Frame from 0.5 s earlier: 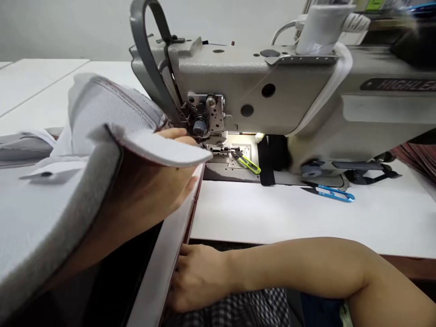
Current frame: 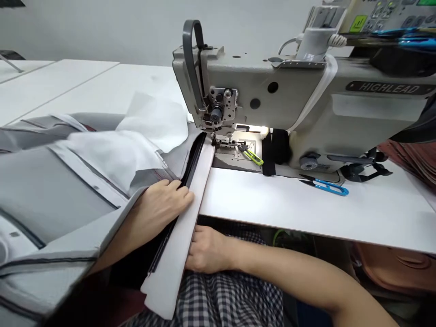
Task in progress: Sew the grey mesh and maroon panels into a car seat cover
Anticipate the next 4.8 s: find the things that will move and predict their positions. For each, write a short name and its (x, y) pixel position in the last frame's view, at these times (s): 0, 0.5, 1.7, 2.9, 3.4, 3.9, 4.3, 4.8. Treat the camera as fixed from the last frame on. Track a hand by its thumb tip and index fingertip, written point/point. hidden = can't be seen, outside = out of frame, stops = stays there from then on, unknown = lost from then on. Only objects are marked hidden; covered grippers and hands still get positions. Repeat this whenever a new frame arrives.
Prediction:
grey mesh and maroon car seat cover: (89, 200) (108, 186) (110, 180) (116, 150) (117, 139) (83, 139) (82, 145) (120, 139)
left hand: (169, 195)/(174, 205) (211, 209)/(202, 201) (186, 204)/(203, 188) (205, 158)/(210, 156) (208, 157)/(201, 163) (193, 153)/(188, 156) (184, 187)/(200, 177) (184, 181)/(200, 174)
right hand: (180, 256)/(187, 261) (179, 260)/(180, 265) (166, 257)/(174, 261) (194, 197)/(197, 201) (196, 192)/(200, 190) (195, 199)/(191, 196) (191, 203)/(194, 201) (191, 196)/(192, 188)

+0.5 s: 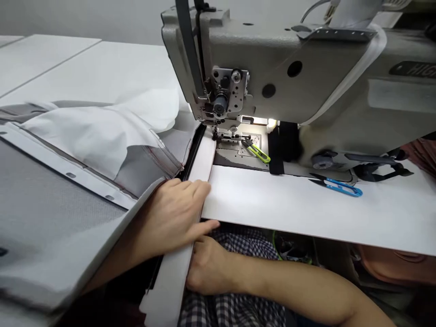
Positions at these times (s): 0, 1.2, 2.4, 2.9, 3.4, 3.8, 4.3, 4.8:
grey mesh and maroon car seat cover: (89, 195) (92, 185) (98, 148) (97, 135) (45, 137) (47, 145) (101, 135) (110, 127)
left hand: (214, 216)/(204, 208) (186, 209)/(204, 190) (205, 156)/(210, 153) (209, 155)/(200, 162) (191, 152)/(185, 155) (183, 191)/(200, 179) (182, 183)/(200, 174) unknown
right hand: (180, 270)/(181, 275) (165, 272)/(175, 274) (194, 201)/(198, 204) (196, 195)/(200, 192) (195, 202)/(190, 199) (191, 207)/(194, 204) (190, 200)/(191, 190) (204, 174)/(201, 169)

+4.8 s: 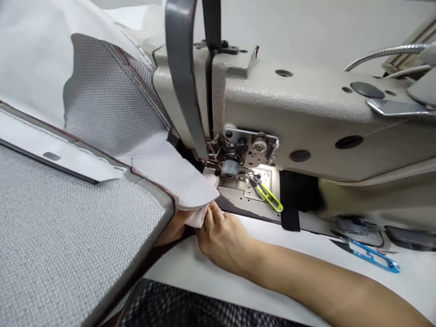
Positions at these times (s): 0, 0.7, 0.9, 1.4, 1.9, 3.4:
grey mesh and maroon car seat cover: (89, 173) (99, 174) (91, 174) (50, 173) outside (32, 157)
right hand: (205, 227)/(201, 215) (201, 250)/(192, 232) (202, 243)/(195, 226) (198, 229)/(190, 213) (144, 303)/(137, 283) (227, 198)/(210, 192)

